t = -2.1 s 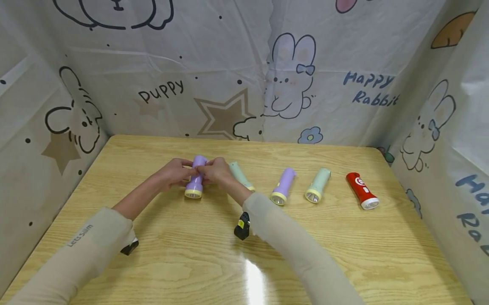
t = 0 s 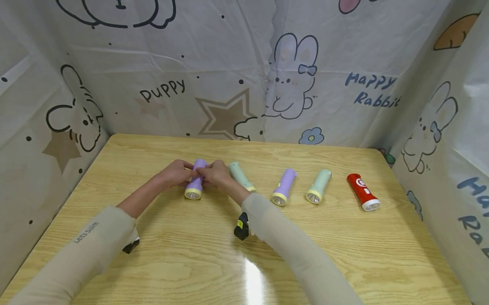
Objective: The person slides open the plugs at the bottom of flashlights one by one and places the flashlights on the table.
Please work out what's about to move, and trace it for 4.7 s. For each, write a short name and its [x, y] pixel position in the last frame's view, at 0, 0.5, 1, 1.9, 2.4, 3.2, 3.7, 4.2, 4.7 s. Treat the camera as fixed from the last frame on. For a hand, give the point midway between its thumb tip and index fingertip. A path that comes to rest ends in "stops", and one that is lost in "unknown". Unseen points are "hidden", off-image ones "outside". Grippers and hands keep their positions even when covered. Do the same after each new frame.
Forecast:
right hand: [196, 171] [197, 171] [197, 172] [210, 158] [222, 154] [233, 156] [235, 161] [234, 169] [233, 174]

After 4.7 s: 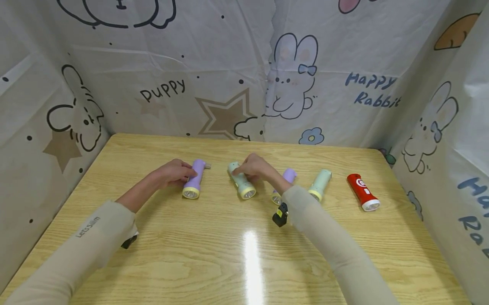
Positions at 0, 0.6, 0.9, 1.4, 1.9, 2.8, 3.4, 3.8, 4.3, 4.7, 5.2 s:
mint green flashlight with yellow rim: [241, 180] [242, 180] [241, 180] [242, 180] [242, 181] [242, 177] [240, 171] [238, 167] [235, 165] stops
left hand: [192, 171] [192, 171] [191, 171] [191, 171] [192, 172] [189, 163] [189, 152] [193, 148] [199, 147] [204, 146] [209, 145]
right hand: [233, 174] [234, 176] [234, 176] [235, 175] [235, 176] [235, 172] [232, 165] [230, 161] [228, 158] [228, 156] [225, 154]

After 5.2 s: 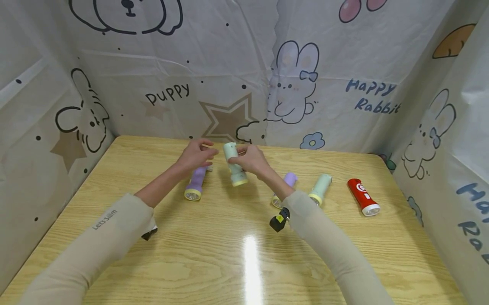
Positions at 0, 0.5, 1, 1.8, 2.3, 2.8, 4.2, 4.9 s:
left hand: [212, 148] [216, 148] [219, 148] [222, 148] [222, 147] [222, 147] [223, 146] [222, 143]

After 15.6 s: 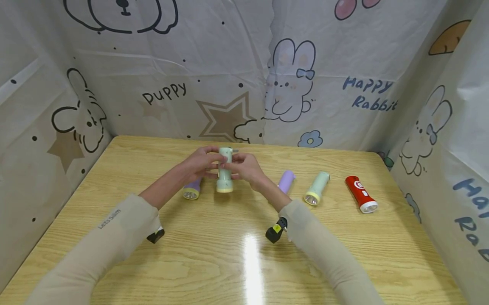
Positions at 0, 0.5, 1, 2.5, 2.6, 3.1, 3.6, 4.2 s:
left hand: [220, 155] [221, 157] [220, 159] [222, 166] stops
right hand: [219, 162] [221, 164] [220, 167] [218, 170] stops

